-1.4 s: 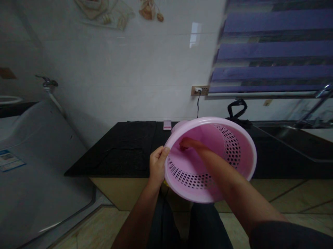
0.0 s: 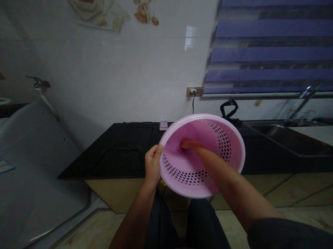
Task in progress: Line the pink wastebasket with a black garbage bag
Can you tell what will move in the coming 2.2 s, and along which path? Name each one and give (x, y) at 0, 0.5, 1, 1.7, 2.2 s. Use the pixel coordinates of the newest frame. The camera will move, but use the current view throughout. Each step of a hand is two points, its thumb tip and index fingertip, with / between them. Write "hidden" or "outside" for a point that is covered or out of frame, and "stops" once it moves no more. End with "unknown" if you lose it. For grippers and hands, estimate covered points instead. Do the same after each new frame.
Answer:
pink plastic wastebasket: (201, 155) (199, 153) (197, 151) (188, 142) (185, 136)
left hand: (163, 145)/(164, 152) (162, 142)/(163, 148) (161, 137)/(163, 144) (154, 125)/(157, 129) (152, 116)/(155, 119)

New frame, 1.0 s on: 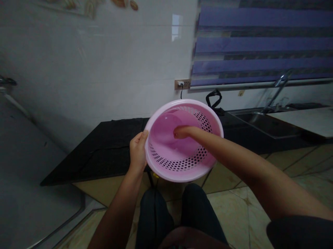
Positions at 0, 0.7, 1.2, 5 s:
pink plastic wastebasket: (183, 140) (174, 133) (171, 128) (162, 125)
left hand: (148, 130)/(150, 138) (139, 119)/(143, 123) (137, 110)/(141, 113) unknown

